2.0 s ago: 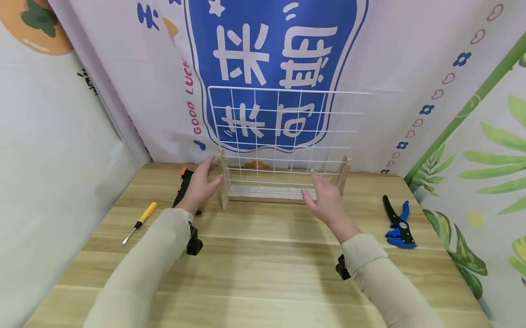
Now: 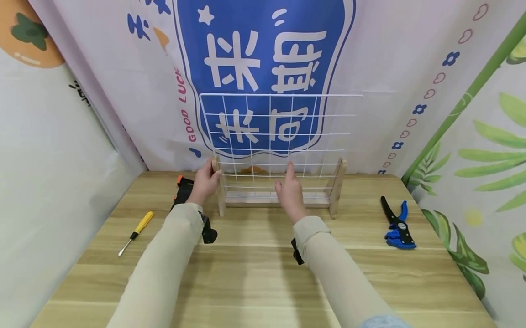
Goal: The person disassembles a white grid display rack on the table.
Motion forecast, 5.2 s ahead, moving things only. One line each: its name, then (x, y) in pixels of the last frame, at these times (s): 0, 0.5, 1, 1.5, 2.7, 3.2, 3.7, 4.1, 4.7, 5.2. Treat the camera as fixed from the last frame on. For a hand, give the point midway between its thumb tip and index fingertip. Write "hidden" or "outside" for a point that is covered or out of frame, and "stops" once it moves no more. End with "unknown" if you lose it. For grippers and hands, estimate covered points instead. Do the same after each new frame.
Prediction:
white wire grid panel: (279, 151) (280, 154) (280, 157) (280, 159) (281, 168) (281, 170) (282, 172) (282, 175) (281, 179) (279, 181)
wooden rack stand: (278, 200) (278, 205) (279, 207) (280, 210) (281, 217) (281, 221) (282, 224) (282, 228) (281, 232) (279, 235)
left hand: (213, 164) (207, 168) (209, 174) (212, 181) (211, 194) (212, 202) (212, 209) (211, 213) (209, 217) (205, 221)
right hand: (277, 171) (274, 174) (275, 176) (277, 178) (276, 187) (276, 187) (275, 189) (275, 190) (274, 195) (273, 199)

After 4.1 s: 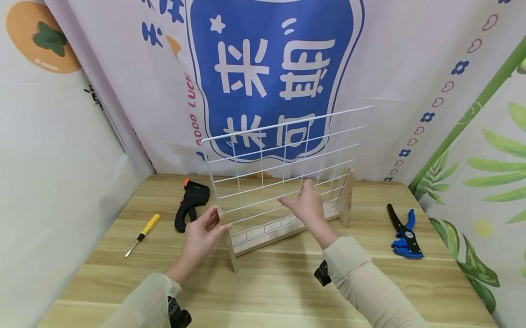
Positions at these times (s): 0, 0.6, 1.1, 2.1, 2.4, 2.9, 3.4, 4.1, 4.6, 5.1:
left hand: (218, 216) (216, 220) (212, 224) (211, 227) (211, 227) (215, 226) (216, 230) (214, 231) (214, 228) (212, 227)

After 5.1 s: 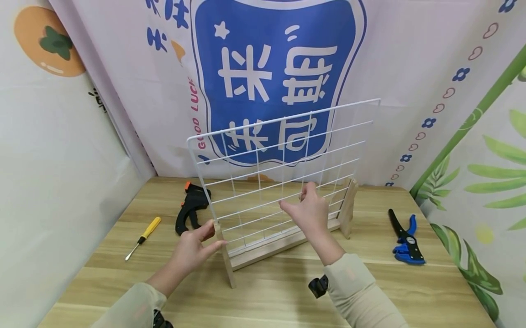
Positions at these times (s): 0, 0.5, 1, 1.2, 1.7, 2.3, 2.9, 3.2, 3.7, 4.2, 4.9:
white wire grid panel: (288, 179) (288, 173) (288, 169) (288, 167) (287, 164) (286, 162) (286, 161) (286, 159) (285, 157) stops
right hand: (283, 199) (284, 195) (284, 191) (284, 190) (284, 188) (284, 186) (285, 186) (285, 185) (284, 182) stops

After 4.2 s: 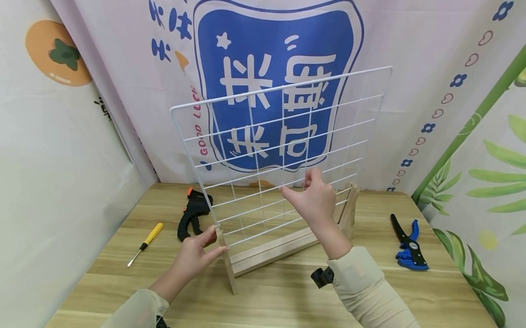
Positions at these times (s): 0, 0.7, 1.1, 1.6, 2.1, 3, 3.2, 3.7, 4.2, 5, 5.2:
white wire grid panel: (285, 159) (284, 158) (283, 158) (283, 156) (282, 155) (280, 153) (281, 152) (280, 151) (279, 149) stops
right hand: (286, 185) (285, 183) (285, 183) (285, 181) (285, 181) (284, 179) (284, 178) (284, 176) stops

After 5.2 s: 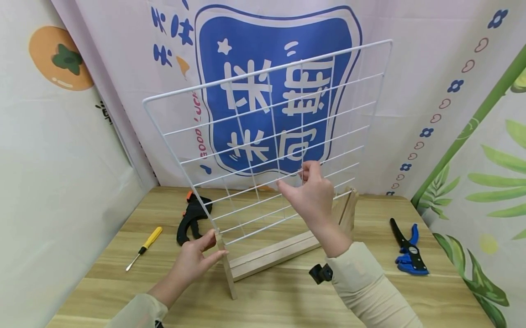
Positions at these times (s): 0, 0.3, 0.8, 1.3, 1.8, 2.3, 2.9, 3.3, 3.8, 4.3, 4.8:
white wire grid panel: (277, 149) (271, 148) (270, 158) (281, 166) (297, 179) (317, 193) (345, 210) (363, 215) (359, 216) (356, 219) (352, 220)
wooden rack stand: (288, 251) (288, 252) (288, 252) (287, 252) (287, 253) (286, 252) (280, 249) (272, 246) (260, 243) (249, 240) (240, 238)
left hand: (215, 240) (215, 240) (215, 239) (215, 239) (216, 240) (217, 239) (211, 238) (202, 237) (184, 239) (175, 239) (165, 241)
right hand: (282, 175) (280, 174) (280, 181) (288, 189) (297, 198) (311, 209) (332, 226) (345, 232) (344, 233) (342, 234) (339, 234)

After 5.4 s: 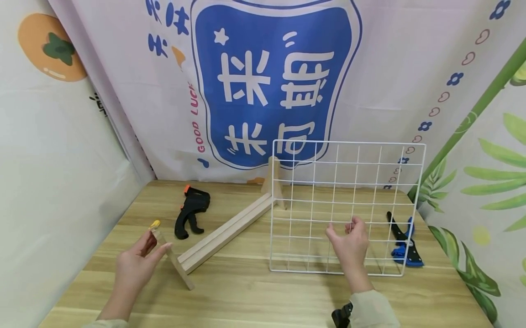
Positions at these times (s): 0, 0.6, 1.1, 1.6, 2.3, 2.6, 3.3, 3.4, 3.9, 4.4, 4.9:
white wire grid panel: (344, 210) (339, 212) (335, 213) (332, 214) (329, 215) (330, 216) (327, 222) (326, 223) (325, 225) stops
wooden rack stand: (229, 230) (220, 229) (215, 230) stops
left hand: (155, 236) (146, 238) (141, 239) (141, 241) (144, 244) stops
right hand: (332, 222) (329, 219) (327, 217) (324, 216) (321, 216) (321, 217) (319, 224) stops

